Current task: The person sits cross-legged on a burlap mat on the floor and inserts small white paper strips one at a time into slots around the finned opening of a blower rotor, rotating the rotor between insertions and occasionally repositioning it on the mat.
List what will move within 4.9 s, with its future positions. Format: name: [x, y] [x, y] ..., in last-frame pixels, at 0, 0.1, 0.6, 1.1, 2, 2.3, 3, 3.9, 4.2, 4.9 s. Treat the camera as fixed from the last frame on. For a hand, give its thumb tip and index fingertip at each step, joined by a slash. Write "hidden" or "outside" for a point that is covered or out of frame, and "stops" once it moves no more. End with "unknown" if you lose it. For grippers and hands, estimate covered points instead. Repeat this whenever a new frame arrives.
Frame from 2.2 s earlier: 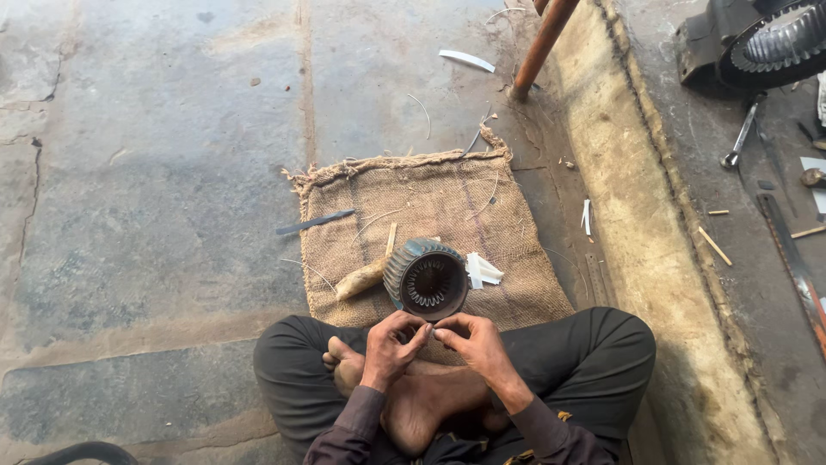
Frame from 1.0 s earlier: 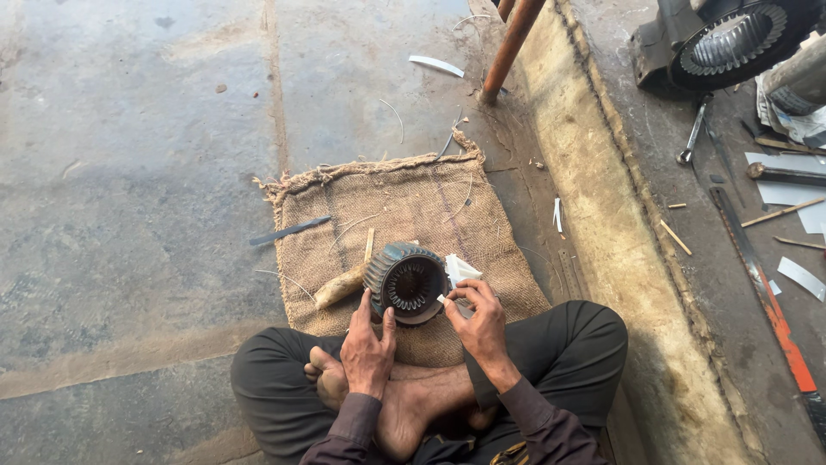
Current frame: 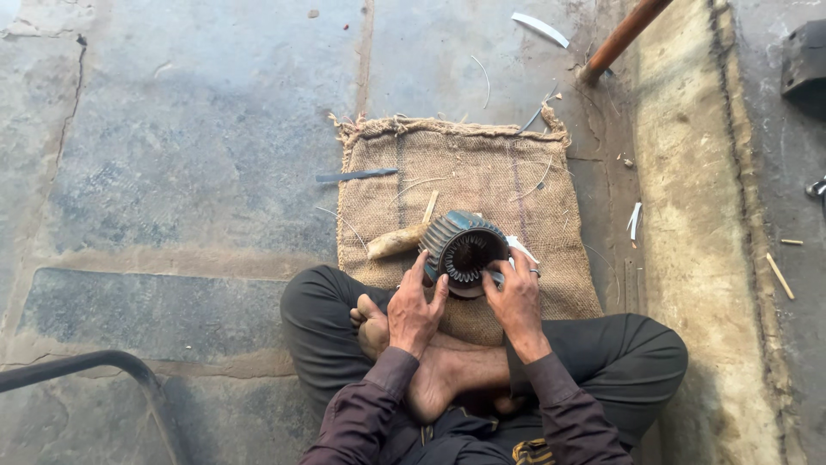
right hand: [483, 275]/[492, 267] [482, 274]/[491, 264] [479, 270]/[486, 262] [484, 274]/[489, 264] [475, 273]/[486, 270] [471, 263]/[483, 256] [461, 265]/[477, 265] [519, 288]/[531, 294] [509, 313]/[520, 315] [518, 311]/[525, 312]

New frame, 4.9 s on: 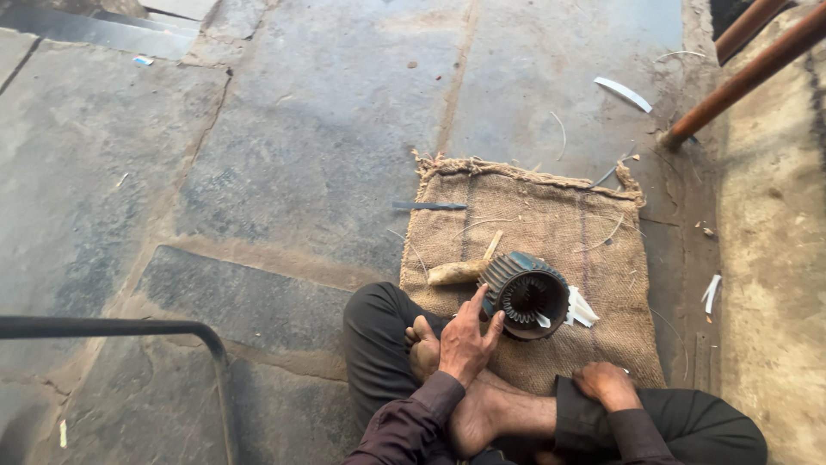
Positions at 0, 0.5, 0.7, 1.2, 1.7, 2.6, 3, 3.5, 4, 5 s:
left hand: [502, 316]/[483, 284] [504, 315]/[485, 283] [504, 315]/[486, 283] [506, 314]/[486, 281] [508, 313]/[488, 280] [512, 312]/[491, 279] [513, 311]/[490, 278] [457, 311]/[447, 309] [469, 352]/[471, 346] [457, 346]/[462, 326]
right hand: [565, 367]/[573, 371] [554, 367]/[558, 370] [553, 361]/[563, 368] [557, 361]/[567, 364] [556, 361]/[571, 366] [557, 364]/[558, 361] [564, 347]/[566, 350] [446, 400]/[443, 392] [575, 386]/[576, 384] [544, 377]/[555, 373]

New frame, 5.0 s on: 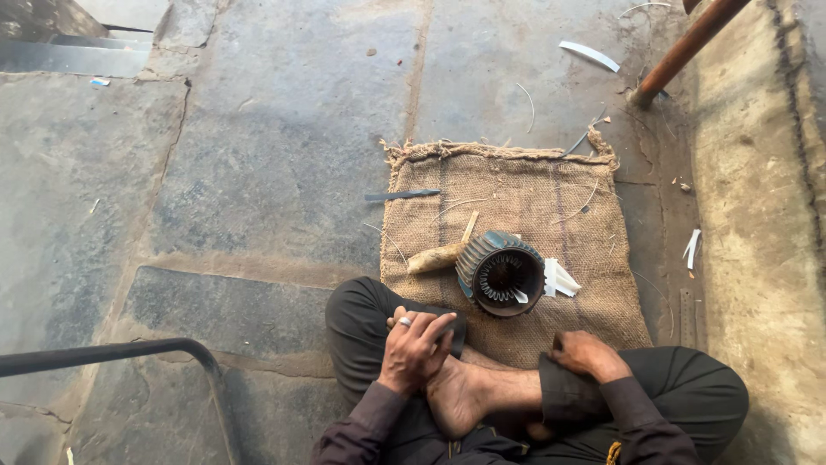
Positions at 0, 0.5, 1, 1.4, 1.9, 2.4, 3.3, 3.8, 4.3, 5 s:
left hand: [448, 331]/[449, 311] [452, 344]/[471, 327] [487, 311]/[466, 263] stops
right hand: [543, 351]/[554, 345] [548, 333]/[551, 323] [526, 310]/[535, 302] [523, 305]/[531, 296] [532, 302]/[554, 280] [530, 301]/[552, 282] [523, 302]/[553, 282] [522, 300]/[550, 279] [524, 300]/[550, 280] [542, 312]/[552, 293]

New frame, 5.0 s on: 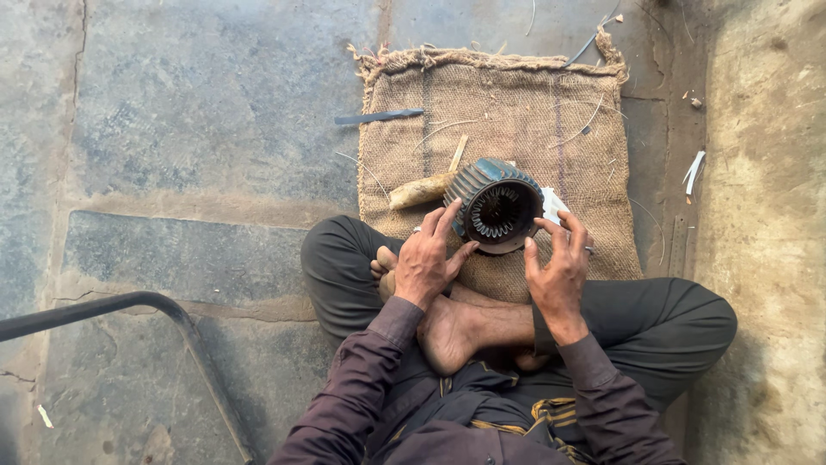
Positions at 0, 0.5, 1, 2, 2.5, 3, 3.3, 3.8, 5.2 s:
small white paper strip: hidden hidden [537, 196] [538, 234] [529, 228] hidden hidden hidden hidden
right hand: [531, 242]/[542, 223] [555, 220]/[572, 191] [534, 195]/[537, 171] [530, 234]/[536, 223] [520, 227]/[527, 221] [519, 227]/[529, 219] [519, 225]/[529, 218] [519, 223]/[527, 215] [518, 226]/[515, 215]

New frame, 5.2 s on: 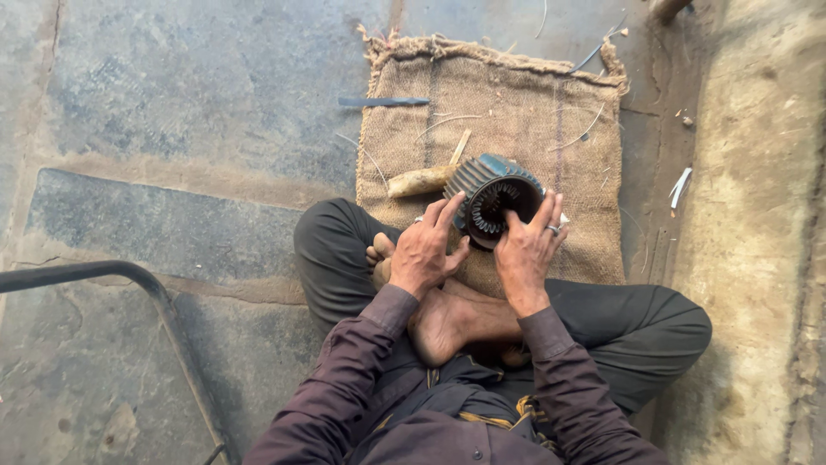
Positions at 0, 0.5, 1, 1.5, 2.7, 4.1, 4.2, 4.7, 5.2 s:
left hand: [467, 243]/[458, 191] [463, 239]/[456, 191] [463, 241]/[456, 192] [463, 241]/[456, 193] [462, 242]/[455, 191] [462, 240]/[455, 192] [461, 240]/[454, 192] [460, 236]/[454, 189] [459, 218]/[434, 177]
right hand: [508, 226]/[506, 215] [503, 227]/[507, 210] [517, 233]/[523, 225] [521, 240]/[561, 206] [517, 225]/[537, 202] [513, 221]/[534, 202] [512, 220]/[535, 202] [513, 212]/[533, 194] [522, 229]/[537, 208]

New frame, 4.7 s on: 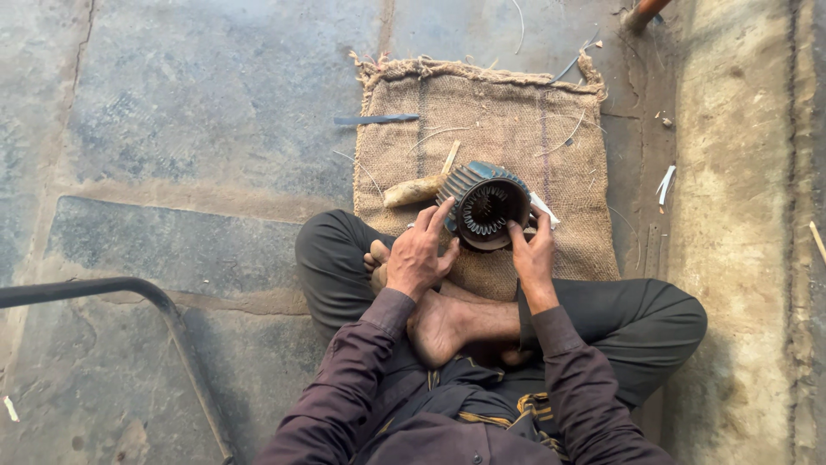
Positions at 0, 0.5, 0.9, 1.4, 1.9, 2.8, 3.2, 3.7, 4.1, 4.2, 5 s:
finned blue-gray metal rotor housing: [485, 205] [493, 216] [493, 225] [479, 211] [482, 220] [514, 238] [502, 238] [464, 218] [492, 248] [491, 252] [487, 253]
left hand: [457, 243]/[449, 197] [456, 226]/[429, 188] [482, 224]/[458, 182] [456, 189]/[441, 177] [469, 215]/[444, 188] [521, 258]/[480, 226] [494, 251]/[471, 217] [481, 226]/[466, 201] [515, 280]/[518, 262] [523, 293]/[525, 270] [463, 256]/[467, 241]
right hand: [509, 218]/[526, 200] [518, 234]/[531, 213] [521, 238]/[527, 216] [514, 224]/[525, 206] [516, 242]/[526, 227] [538, 255]/[575, 245] [526, 244]/[521, 234] [508, 219]/[492, 210] [542, 255]/[530, 250] [560, 267]/[553, 253] [479, 256]/[480, 248]

